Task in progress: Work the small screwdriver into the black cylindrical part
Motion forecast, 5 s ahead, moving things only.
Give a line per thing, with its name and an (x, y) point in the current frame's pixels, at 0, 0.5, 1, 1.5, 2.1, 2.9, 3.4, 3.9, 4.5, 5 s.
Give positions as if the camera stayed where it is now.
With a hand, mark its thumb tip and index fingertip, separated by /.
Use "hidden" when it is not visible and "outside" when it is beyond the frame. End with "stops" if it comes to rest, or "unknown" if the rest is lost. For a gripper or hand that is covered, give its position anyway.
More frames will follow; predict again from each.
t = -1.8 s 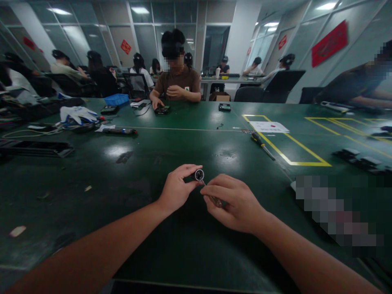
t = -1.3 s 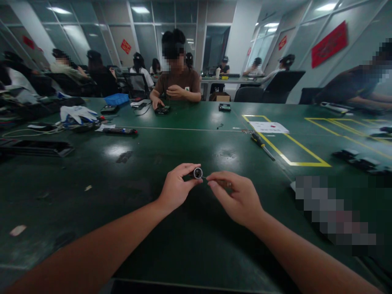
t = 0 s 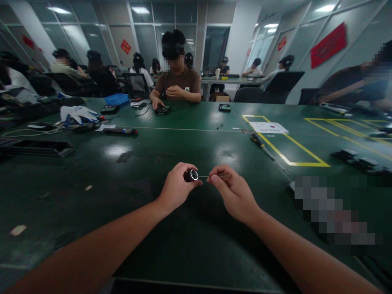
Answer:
small screwdriver with amber handle: (214, 176) (213, 176) (215, 175) (218, 170) (214, 176) (219, 171) (219, 171) (215, 175) (219, 171) (218, 170)
right hand: (212, 175)/(210, 176) (211, 174)/(210, 176) (213, 173)/(212, 175) (218, 165)/(218, 169) (213, 176)/(211, 178) (219, 167)/(218, 171) (218, 169)/(217, 171) (214, 174)/(213, 176) (220, 164)/(219, 169) (219, 165)/(218, 169)

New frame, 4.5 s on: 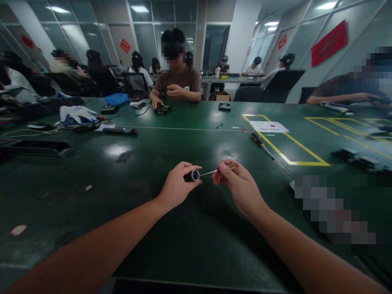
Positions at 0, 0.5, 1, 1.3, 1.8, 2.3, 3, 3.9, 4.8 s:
right hand: (220, 163)/(219, 168) (218, 164)/(217, 168) (218, 166)/(217, 170) (218, 163)/(219, 166) (216, 168)/(216, 170) (212, 173)/(211, 174) (219, 173)/(217, 173) (214, 172)/(212, 176) (214, 170)/(213, 171)

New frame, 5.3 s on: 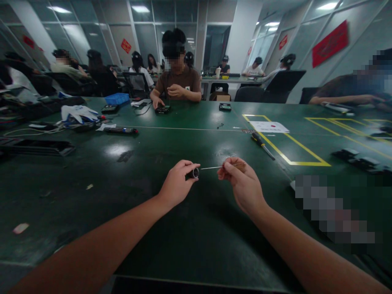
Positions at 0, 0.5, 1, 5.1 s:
small screwdriver with amber handle: (224, 167) (215, 176) (224, 168) (220, 170)
left hand: (195, 178)/(201, 165) (195, 177)/(199, 165) (191, 171)/(194, 160) unknown
right hand: (224, 162)/(224, 165) (212, 178)/(210, 178) (222, 167)/(220, 169) (219, 169)/(218, 172)

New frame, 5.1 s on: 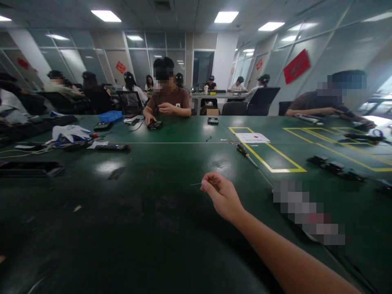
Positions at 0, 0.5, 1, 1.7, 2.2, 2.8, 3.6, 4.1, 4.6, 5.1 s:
black cylindrical part with silver rim: hidden hidden (66, 183) (193, 193) (191, 192) (190, 190) (190, 190) (190, 190) (189, 190) (183, 183)
small screwdriver with amber handle: (205, 183) (205, 184) (207, 177) (217, 186) (209, 190) (209, 189) (206, 190) (207, 189) (205, 189) (202, 186)
right hand: (203, 181)/(203, 184) (203, 181)/(202, 185) (207, 177)/(208, 176) (219, 180)/(214, 182) (206, 188)/(204, 191) (208, 188)/(205, 188) (205, 189)/(203, 191) (205, 189)/(204, 190) (203, 189)/(202, 191) (201, 188)/(198, 186)

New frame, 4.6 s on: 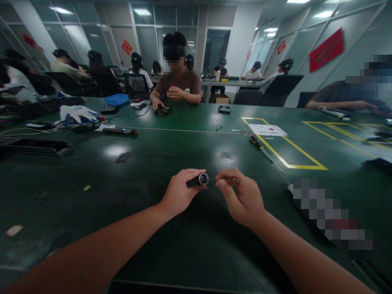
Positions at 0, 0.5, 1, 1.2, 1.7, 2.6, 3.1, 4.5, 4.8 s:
black cylindrical part with silver rim: (200, 180) (194, 172) (194, 171) (195, 172) (197, 178) (196, 177) (197, 179) (193, 169) (193, 171)
small screwdriver with amber handle: (221, 180) (218, 176) (220, 169) (219, 174) (224, 168) (222, 169) (223, 169) (211, 186) (214, 185)
left hand: (205, 185)/(207, 172) (201, 178)/(198, 164) (199, 177)/(198, 164) (199, 178)/(199, 164) (201, 182)/(205, 170) (200, 182)/(203, 169) (200, 183)/(205, 170) (197, 175)/(198, 162) (197, 176)/(198, 163)
right hand: (219, 179)/(217, 181) (216, 178)/(212, 176) (225, 164)/(220, 165) (218, 174)/(215, 173) (229, 159)/(224, 164) (224, 164)/(220, 168) (226, 160)/(222, 165) (207, 193)/(199, 190) (211, 189)/(204, 191)

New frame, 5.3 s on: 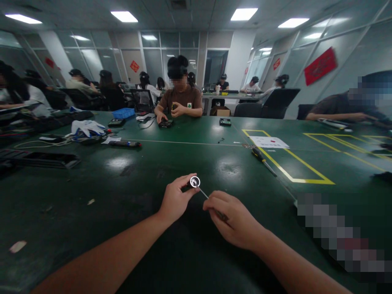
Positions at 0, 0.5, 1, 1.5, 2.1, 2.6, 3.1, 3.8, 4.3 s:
black cylindrical part with silver rim: (193, 183) (194, 183) (195, 188) (200, 194) (197, 191) stops
small screwdriver with amber handle: (212, 203) (213, 204) (214, 205) (224, 186) (217, 197) (223, 185) (220, 191) (218, 194) (223, 187)
left hand: (197, 187)/(198, 174) (198, 188)/(199, 175) (197, 190)/(201, 179) (203, 196)/(209, 186) (201, 194)/(206, 184) (202, 196)/(207, 184) (202, 196)/(207, 185) (200, 195)/(206, 185) (200, 195)/(205, 182)
right hand: (213, 212)/(205, 214) (213, 212)/(206, 215) (215, 213)/(208, 217) (225, 177)/(224, 185) (214, 198)/(210, 199) (225, 177)/(221, 183) (218, 188)/(215, 192) (219, 191)/(213, 196) (227, 180)/(223, 183)

